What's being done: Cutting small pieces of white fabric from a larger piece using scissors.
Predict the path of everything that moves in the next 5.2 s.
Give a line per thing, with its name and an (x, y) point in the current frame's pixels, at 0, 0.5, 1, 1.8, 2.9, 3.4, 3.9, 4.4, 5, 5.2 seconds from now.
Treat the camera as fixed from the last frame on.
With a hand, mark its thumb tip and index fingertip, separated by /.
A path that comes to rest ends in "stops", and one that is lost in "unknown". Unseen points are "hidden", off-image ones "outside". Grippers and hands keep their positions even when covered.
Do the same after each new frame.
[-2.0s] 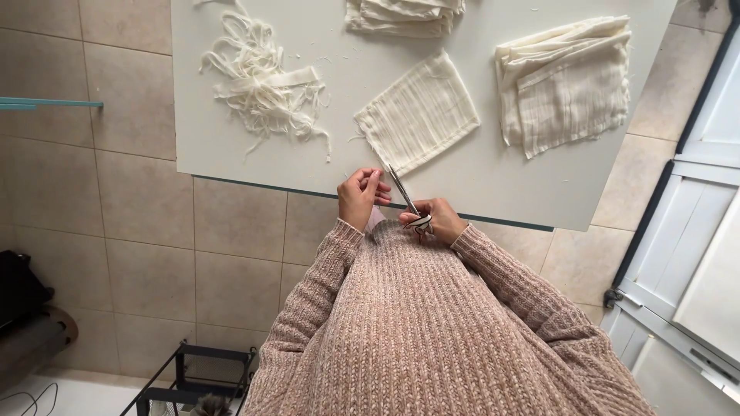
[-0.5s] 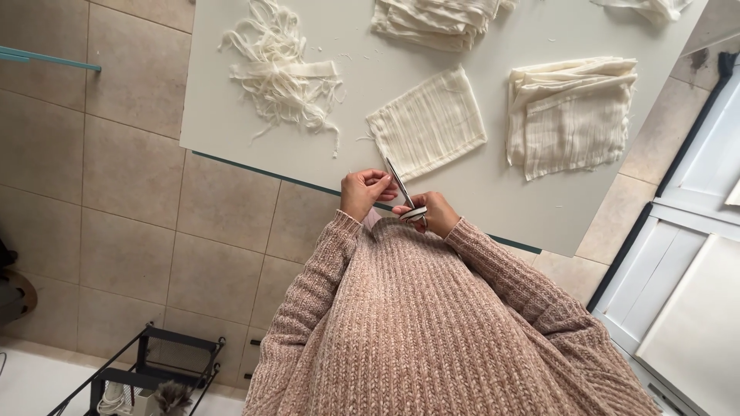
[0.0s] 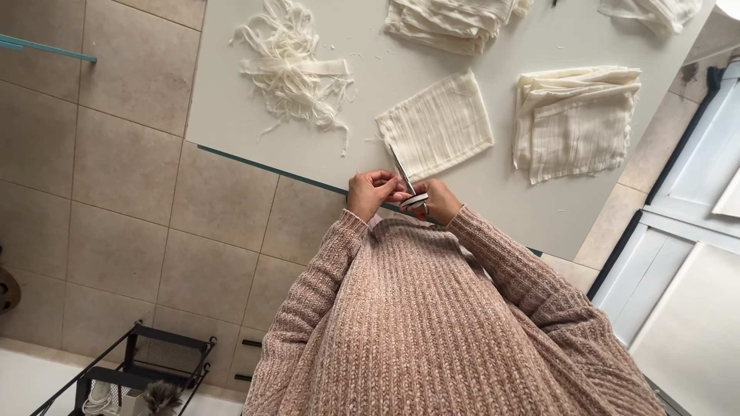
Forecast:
metal scissors: (408, 185) (406, 178) (402, 169) (400, 156) (539, 208) (574, 227) (589, 244) (582, 244) (483, 189) (468, 160)
small white fabric piece: (436, 127) (435, 126) (436, 127) (439, 125) (490, 90) outside stops
small white fabric piece: (580, 135) (580, 135) (580, 135) (580, 135) (580, 135) (580, 135) (599, 116) (618, 114) (461, 128) (448, 131)
left hand: (395, 182)/(397, 179) (396, 183)/(396, 181) (396, 186)/(399, 183) (401, 187)/(400, 186) (476, 69)/(469, 68) (527, 17)/outside (547, 107)/(556, 87) (580, 93)/(558, 88) (433, 170)/(423, 173) (411, 181)/(420, 165)
right hand: (401, 205)/(405, 208) (404, 200)/(404, 199) (404, 192)/(404, 193) (395, 176)/(399, 180) (518, 205)/(516, 213) (555, 220)/(551, 227) (573, 235)/(567, 242) (565, 237)/(562, 243) (467, 192)/(477, 175) (459, 169)/(466, 158)

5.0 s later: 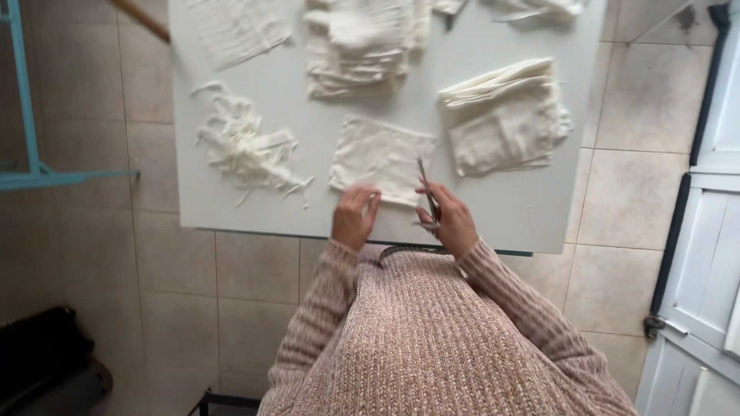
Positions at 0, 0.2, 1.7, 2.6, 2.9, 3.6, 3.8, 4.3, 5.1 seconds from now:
metal scissors: (430, 199) (412, 177) (400, 177) (375, 236) (374, 235) (370, 230) (367, 225) (366, 220) (365, 211)
left hand: (381, 199)/(375, 204) (373, 212)/(374, 197) (352, 217)/(359, 203) (356, 209)/(357, 211) (357, 209)/(360, 210) (355, 211)/(358, 212) (359, 216)/(361, 214) stops
right hand: (417, 207)/(420, 189) (408, 188)/(410, 176) (403, 186)/(398, 174) (365, 247)/(371, 252) (361, 247)/(370, 254) (363, 250)/(368, 250) (358, 239)/(366, 247) (361, 243)/(366, 242) (372, 236)/(368, 231)

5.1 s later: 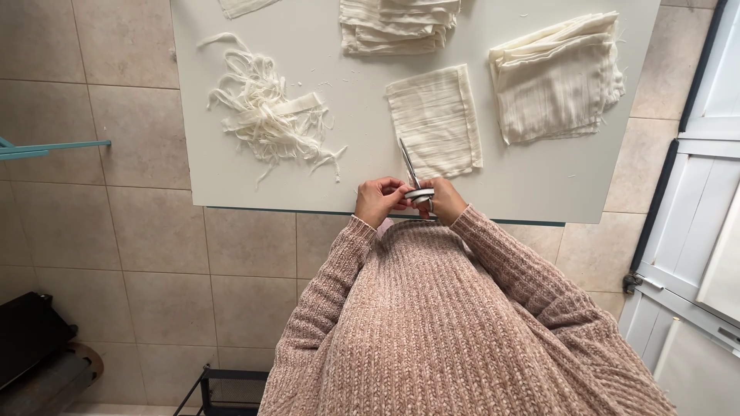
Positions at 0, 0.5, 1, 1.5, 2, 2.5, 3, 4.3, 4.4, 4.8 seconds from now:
metal scissors: (414, 179) (414, 172) (410, 165) (408, 154) (406, 147) (401, 137) (399, 132) (439, 128) (442, 133) (445, 130)
left hand: (405, 189)/(405, 187) (402, 191)/(406, 185) (405, 189)/(405, 190) (405, 192)/(405, 192) (405, 195)/(404, 194) (405, 195)/(404, 195) (403, 196)/(403, 197) (412, 134)/(397, 96) (397, 140)/(377, 103) (412, 107)/(395, 67)
right hand: (418, 207)/(414, 202) (417, 199)/(412, 193) (411, 191)/(407, 185) (407, 178)/(402, 169) (403, 170)/(400, 164) (399, 159)/(395, 155) (394, 151)/(392, 147) (442, 148)/(441, 134) stops

